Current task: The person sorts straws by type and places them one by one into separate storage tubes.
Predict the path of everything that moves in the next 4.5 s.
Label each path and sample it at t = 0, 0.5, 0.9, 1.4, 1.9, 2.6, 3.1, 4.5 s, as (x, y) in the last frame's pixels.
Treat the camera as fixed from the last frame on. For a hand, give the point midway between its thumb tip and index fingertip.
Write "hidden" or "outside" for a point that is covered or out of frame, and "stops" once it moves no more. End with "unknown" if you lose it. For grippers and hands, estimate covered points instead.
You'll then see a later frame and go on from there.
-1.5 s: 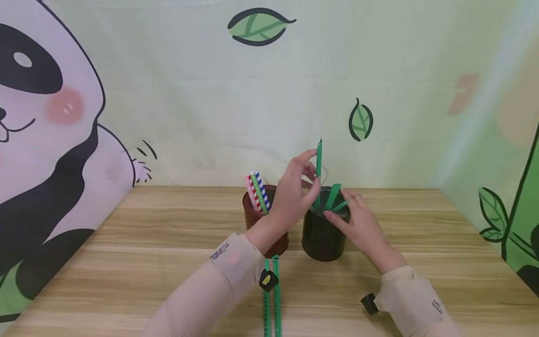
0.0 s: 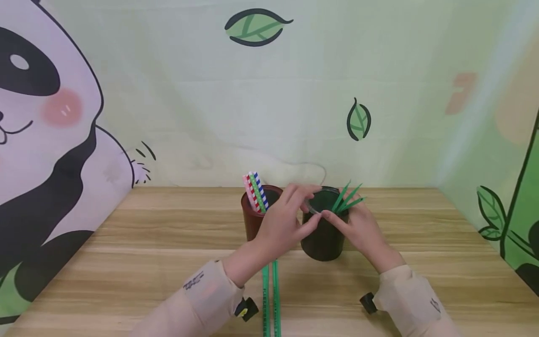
green wrapped straw: (266, 301) (266, 301) (266, 301) (266, 301) (266, 301) (268, 300) (259, 301) (260, 277)
left hand: (313, 200) (299, 228) (289, 242) (278, 263) (268, 275) (265, 278) (260, 278) (264, 245)

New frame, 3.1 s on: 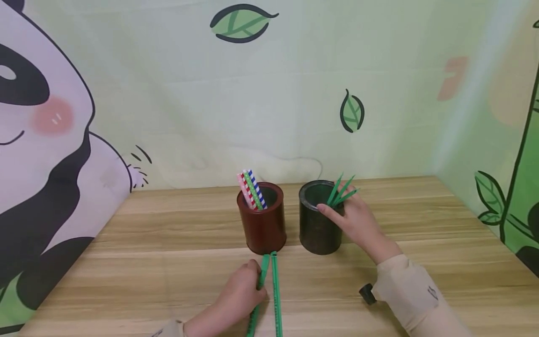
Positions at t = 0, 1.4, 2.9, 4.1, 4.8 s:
green wrapped straw: (258, 298) (257, 274) (293, 150) (322, 193) (330, 196)
left hand: (259, 275) (260, 242) (285, 136) (316, 181) (316, 189)

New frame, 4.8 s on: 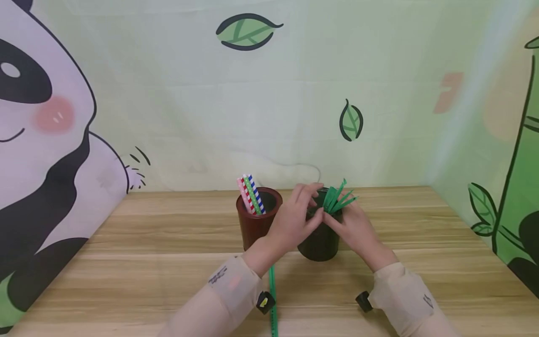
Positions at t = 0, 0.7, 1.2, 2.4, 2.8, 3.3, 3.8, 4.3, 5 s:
green wrapped straw: (274, 301) (274, 301) (274, 301) (274, 301) (276, 301) (270, 301) (268, 301) (270, 296) (267, 287)
left hand: (315, 195) (306, 210) (289, 237) (273, 272) (271, 278) (268, 277) (267, 277) (268, 267) (270, 254)

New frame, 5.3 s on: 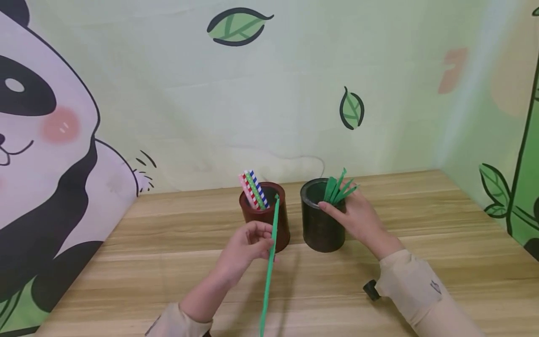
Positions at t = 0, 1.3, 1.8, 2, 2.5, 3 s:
green wrapped straw: (270, 266) (291, 146) (305, 155) (307, 167) (311, 187) (314, 194)
left hand: (271, 231) (283, 136) (298, 143) (301, 151) (306, 172) (307, 187)

